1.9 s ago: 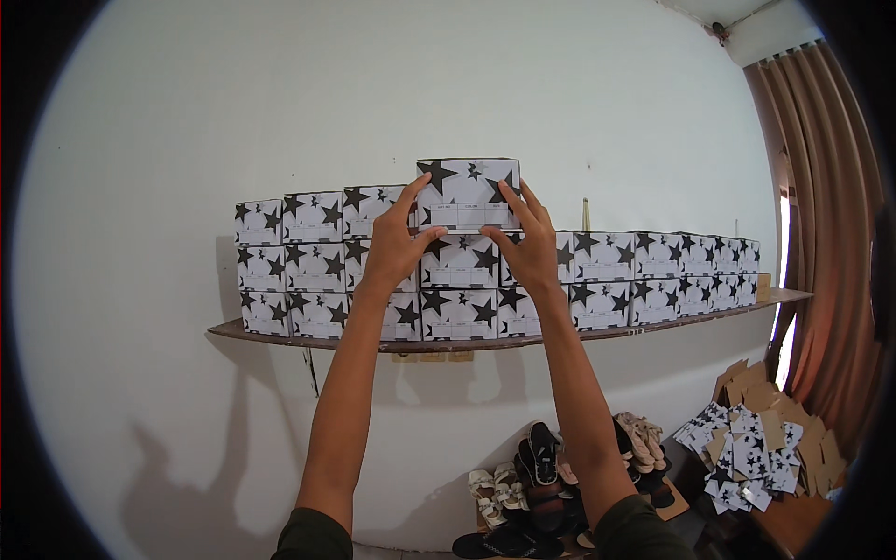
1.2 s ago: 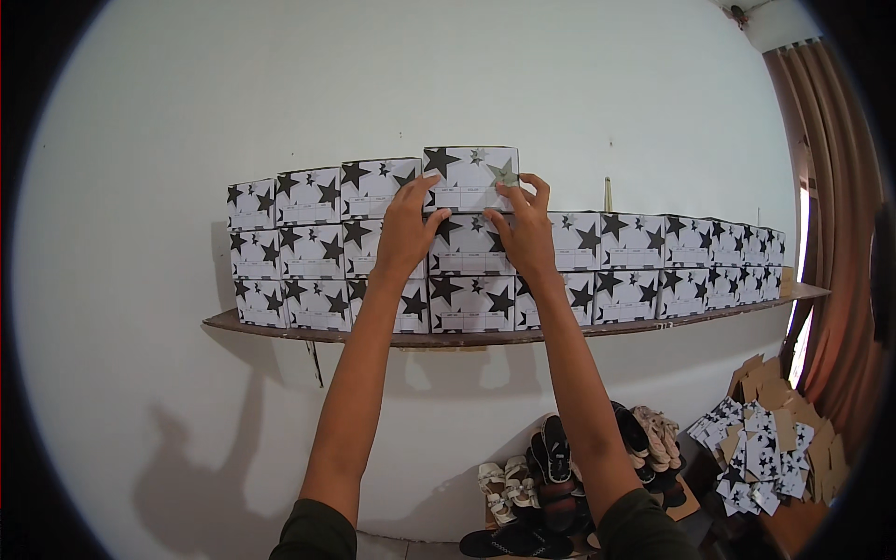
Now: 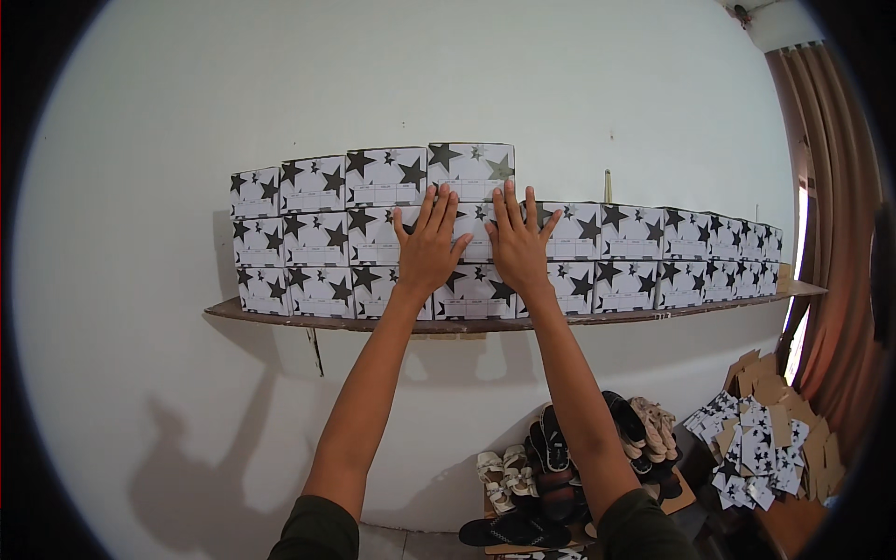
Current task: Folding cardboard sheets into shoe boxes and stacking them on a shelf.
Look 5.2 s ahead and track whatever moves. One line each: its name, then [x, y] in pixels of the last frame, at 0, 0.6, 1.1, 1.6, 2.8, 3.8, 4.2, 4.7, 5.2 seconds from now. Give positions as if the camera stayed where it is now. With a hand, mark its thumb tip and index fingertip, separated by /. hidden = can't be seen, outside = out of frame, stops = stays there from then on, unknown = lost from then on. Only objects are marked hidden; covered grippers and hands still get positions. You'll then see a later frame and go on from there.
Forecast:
star-patterned foldable cardboard shoe box: [760, 435] [760, 435] [760, 435] [760, 435] [760, 435] [760, 435] [762, 429] [781, 408] [815, 424]
left hand: [469, 235]/[452, 195] [464, 302]/[427, 253] [477, 449]/[455, 414] [640, 537]/[631, 514] [763, 476]/[755, 467] [748, 494]/[753, 470] [760, 459]/[768, 443] [786, 394]/[783, 397] [821, 390]/[822, 397]
right hand: [490, 224]/[499, 191] [485, 287]/[511, 243] [546, 442]/[570, 404] [697, 542]/[718, 515] [781, 482]/[788, 471] [759, 484]/[756, 479] [773, 459]/[774, 447] [776, 450]/[797, 418] [819, 448]/[825, 434]

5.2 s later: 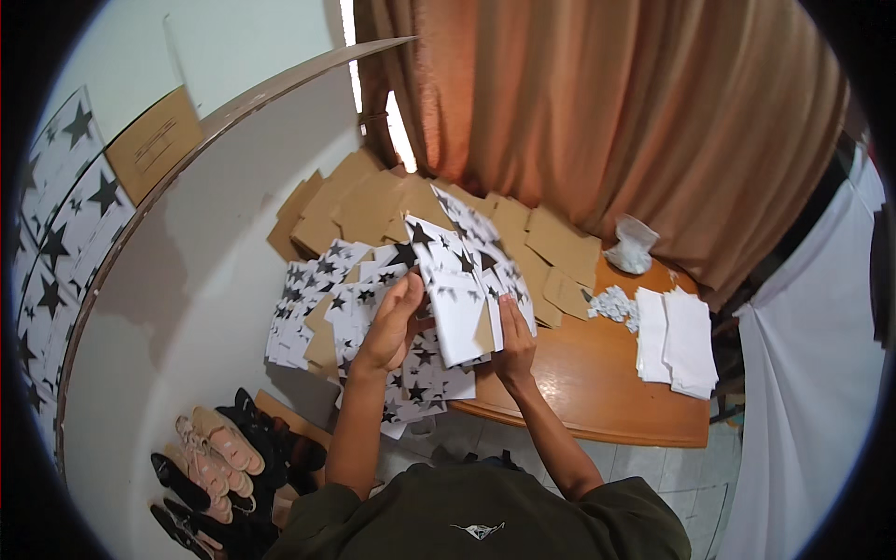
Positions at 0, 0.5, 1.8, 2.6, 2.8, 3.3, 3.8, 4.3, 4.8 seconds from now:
star-patterned foldable cardboard shoe box: [466, 280] [603, 333] [615, 347] [604, 368] [601, 371] [602, 370] [604, 367] [596, 365] [596, 365]
left hand: [416, 277]/[438, 269] [607, 421]/[594, 345] [618, 344]/[613, 337] [598, 369]/[591, 349] [595, 365]/[587, 343] [613, 372]/[604, 341] [615, 366]/[604, 337] [611, 359]/[598, 331] [602, 350]/[589, 325]
right hand: [502, 324]/[504, 299] [609, 359]/[609, 350] [642, 354]/[644, 336] [620, 351]/[642, 346] [617, 353]/[638, 349] [613, 361]/[640, 345] [613, 365]/[638, 347] [611, 376]/[626, 357] [611, 380]/[627, 352]

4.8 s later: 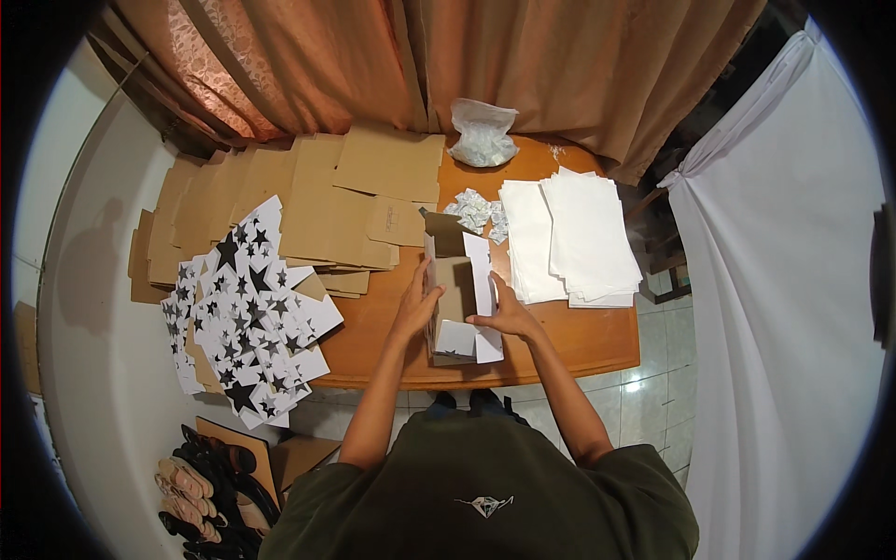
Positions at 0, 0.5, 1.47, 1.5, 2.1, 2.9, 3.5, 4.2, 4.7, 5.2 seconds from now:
left hand: [446, 288]/[428, 257] [462, 294]/[437, 260] [469, 350]/[466, 298] [471, 356]/[466, 297] [460, 338]/[452, 290] [452, 341]/[441, 298] [455, 344]/[446, 304] [450, 342]/[442, 303] [447, 328]/[443, 306] [472, 327]/[463, 289]
right hand: [469, 320]/[496, 273] [469, 337]/[488, 278] [474, 325]/[485, 279] [473, 328]/[485, 278] [465, 321]/[474, 284] [460, 321]/[465, 286] [463, 323]/[466, 288] [459, 331]/[468, 283] [461, 317]/[471, 269] [475, 306]/[464, 261]

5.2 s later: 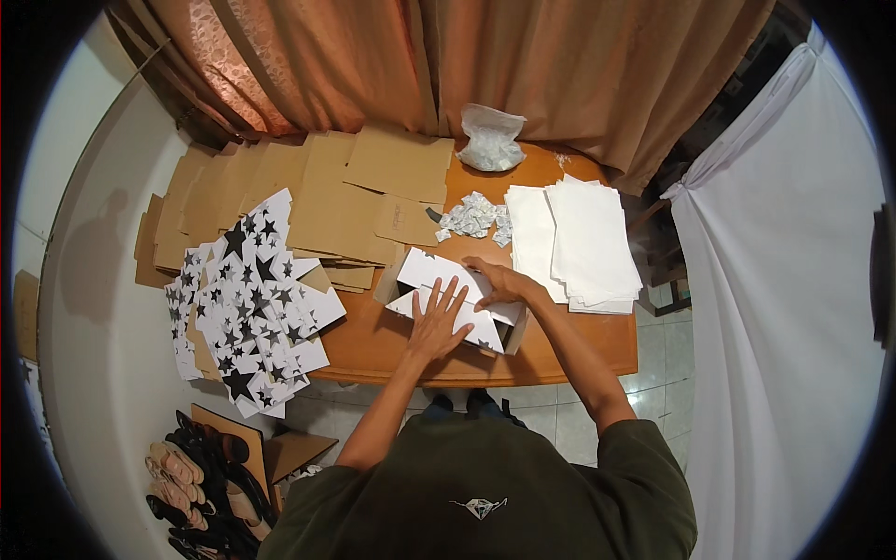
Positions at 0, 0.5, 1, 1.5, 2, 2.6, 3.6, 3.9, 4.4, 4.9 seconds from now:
star-patterned foldable cardboard shoe box: [452, 301] [460, 299] [460, 299] [459, 298] [455, 301] [449, 305] [457, 305] [458, 304] [468, 224] [456, 277]
left hand: [472, 326]/[464, 287] [480, 316]/[470, 284] [475, 295]/[476, 276] [475, 298]/[476, 281] [429, 296]/[425, 283] [431, 314]/[421, 292] [433, 310]/[427, 294] [425, 305]/[394, 284] [408, 277]/[376, 242] [410, 317]/[390, 292]
right hand: [476, 305]/[466, 260] [516, 317]/[535, 293] [488, 334]/[490, 311] [482, 340]/[488, 317] [481, 337]/[487, 308] [467, 324]/[483, 304] [456, 303]/[452, 277] [510, 303]/[532, 287] [553, 264]/[549, 259] [516, 296]/[520, 286]

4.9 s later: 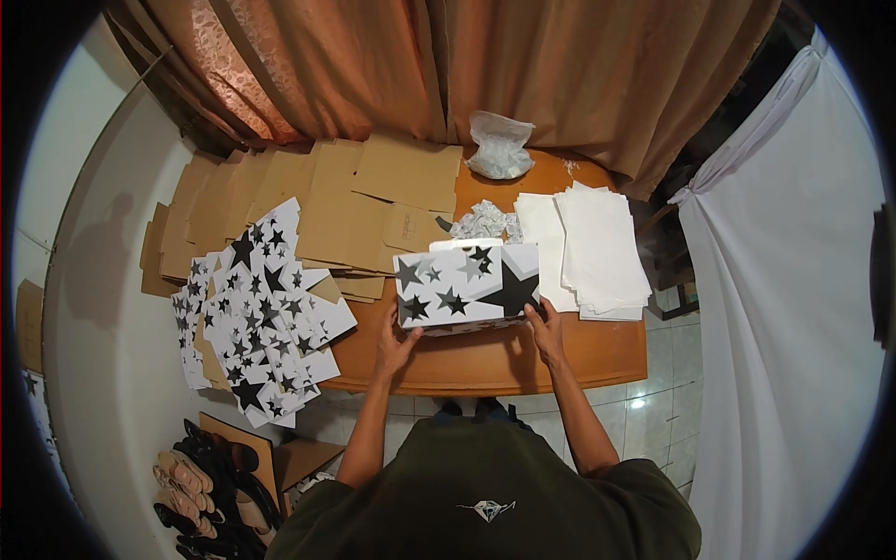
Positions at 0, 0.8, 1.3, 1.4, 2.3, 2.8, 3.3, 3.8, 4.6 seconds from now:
star-patterned foldable cardboard shoe box: [466, 287] [459, 304] [464, 300] [459, 302] [479, 300] [461, 303] [453, 298] stops
left hand: [420, 328]/[399, 302] [421, 284]/[410, 254] [447, 320]/[444, 299] [458, 326]/[454, 307] [419, 287]/[416, 278] [396, 327]/[397, 320] [395, 316]/[394, 303] [397, 320]/[392, 303] [415, 344]/[410, 341]
right hand: [526, 305]/[530, 294] [513, 321]/[530, 324] [501, 307]/[518, 294] [494, 313]/[514, 287] [541, 297]/[543, 286] [520, 278]/[522, 285] [517, 302]/[513, 296] [502, 310]/[504, 290] [488, 334]/[495, 332]

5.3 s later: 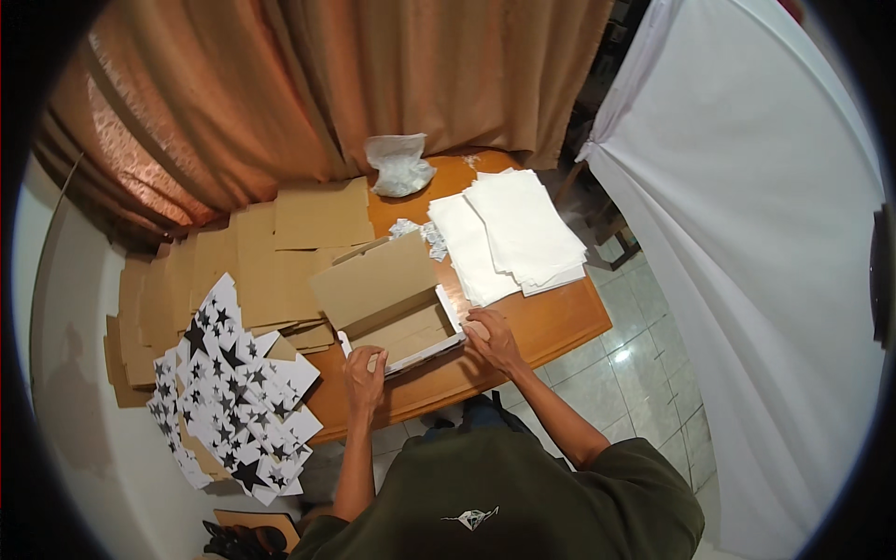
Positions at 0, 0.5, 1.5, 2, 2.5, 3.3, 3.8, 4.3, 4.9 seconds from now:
white paper sheet: [525, 228] [525, 228] [521, 233] [516, 219] [518, 228] [521, 271] [453, 319] [420, 354] [401, 333]
left hand: [385, 355]/[380, 354] [496, 297]/[488, 287] [487, 260]/[472, 254] [497, 241]/[492, 240] [507, 269]/[496, 268] [457, 282]/[455, 274] [392, 334]/[390, 328] [361, 383]/[357, 379] [342, 375]/[319, 359]
right hand: [468, 329]/[471, 319] [539, 290]/[544, 279] [540, 253]/[544, 244] [539, 240]/[546, 229] [543, 234]/[538, 229] [540, 257]/[530, 253] [508, 276]/[501, 261] [480, 309]/[481, 299] [462, 296]/[464, 281]

